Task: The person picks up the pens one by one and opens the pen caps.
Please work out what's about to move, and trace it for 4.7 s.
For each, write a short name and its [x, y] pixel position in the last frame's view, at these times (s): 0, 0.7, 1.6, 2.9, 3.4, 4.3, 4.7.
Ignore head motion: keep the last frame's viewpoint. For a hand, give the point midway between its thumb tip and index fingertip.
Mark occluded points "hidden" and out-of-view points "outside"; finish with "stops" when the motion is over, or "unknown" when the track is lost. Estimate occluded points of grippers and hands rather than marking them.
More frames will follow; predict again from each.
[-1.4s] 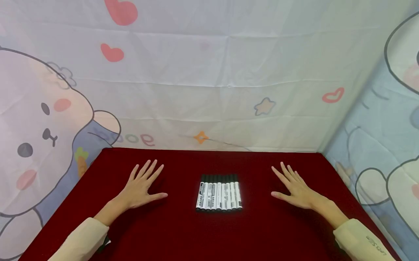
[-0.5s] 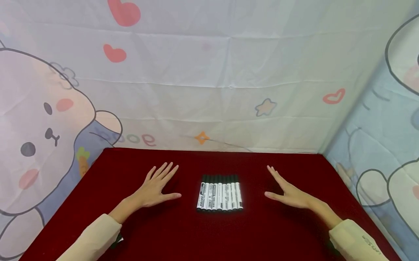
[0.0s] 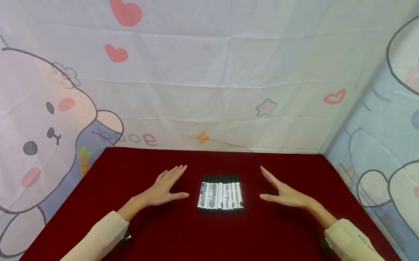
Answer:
white marker pen: [202, 196] [202, 196] [202, 196] [191, 194] [202, 187] [211, 194] [211, 195]
black pen cap: [205, 178] [205, 178] [205, 178] [202, 179] [216, 183] [229, 191] [230, 196]
left hand: [187, 177] [196, 177] [201, 179] [195, 182] [200, 183] [211, 186] [213, 189]
right hand: [257, 177] [249, 183] [247, 183] [249, 182] [246, 182] [236, 186] [230, 190]

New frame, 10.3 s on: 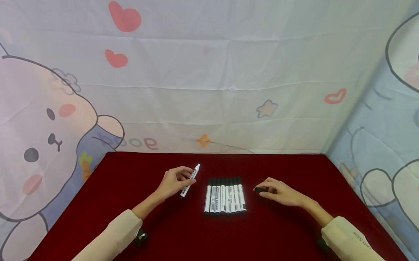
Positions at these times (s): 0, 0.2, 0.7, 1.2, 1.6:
white marker pen: [190, 181] [188, 179] [181, 172] [178, 169] hidden
left hand: [194, 174] [192, 171] [185, 165] [181, 163] unknown

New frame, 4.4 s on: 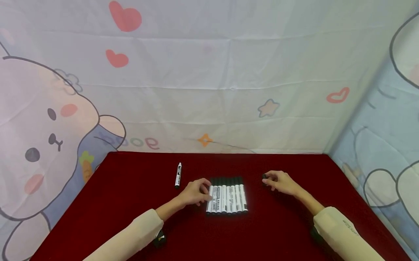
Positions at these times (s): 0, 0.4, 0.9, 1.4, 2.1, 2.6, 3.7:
black pen cap: [264, 177] [266, 168] [264, 167] [265, 169] stops
white marker pen: [210, 199] [210, 200] [208, 199] [205, 200] [208, 190] [219, 191] [221, 199]
black pen cap: [212, 181] [213, 181] [212, 182] [211, 183] [222, 182] [235, 188] [236, 199]
left hand: [210, 188] [210, 189] [210, 190] [207, 190] [208, 183] [217, 186] [219, 192]
right hand: [258, 176] [260, 168] [260, 167] [260, 167] [262, 170] [245, 181] [236, 196]

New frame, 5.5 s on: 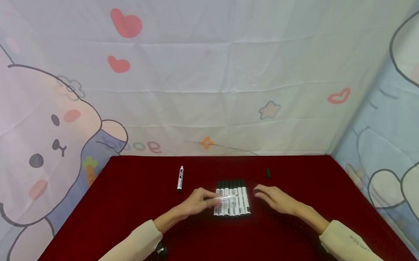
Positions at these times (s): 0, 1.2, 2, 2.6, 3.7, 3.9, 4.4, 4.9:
white marker pen: [224, 198] [201, 195] [184, 189] [173, 182] [177, 184] stops
black pen cap: hidden [265, 200] [262, 204] [261, 207] [261, 209] [261, 209] [263, 204] [265, 197]
left hand: [219, 196] [203, 188] [187, 182] [177, 177] [179, 178] [178, 177] [188, 177] [201, 188]

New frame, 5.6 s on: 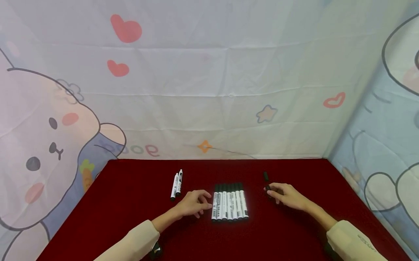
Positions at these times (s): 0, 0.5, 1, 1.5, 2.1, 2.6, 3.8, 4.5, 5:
black pen cap: [268, 188] [272, 180] [274, 174] [271, 175] stops
white marker pen with black cap: [215, 205] [215, 205] [215, 205] [210, 207] [203, 200] [212, 202] [221, 202] [223, 207] [224, 207]
left hand: [210, 198] [213, 198] [213, 196] [210, 200] [202, 194] [206, 191] [215, 193] [222, 203] [225, 204]
right hand: [262, 187] [266, 179] [267, 173] [266, 172] [267, 173] [254, 182] [236, 203] [235, 207] [232, 208]

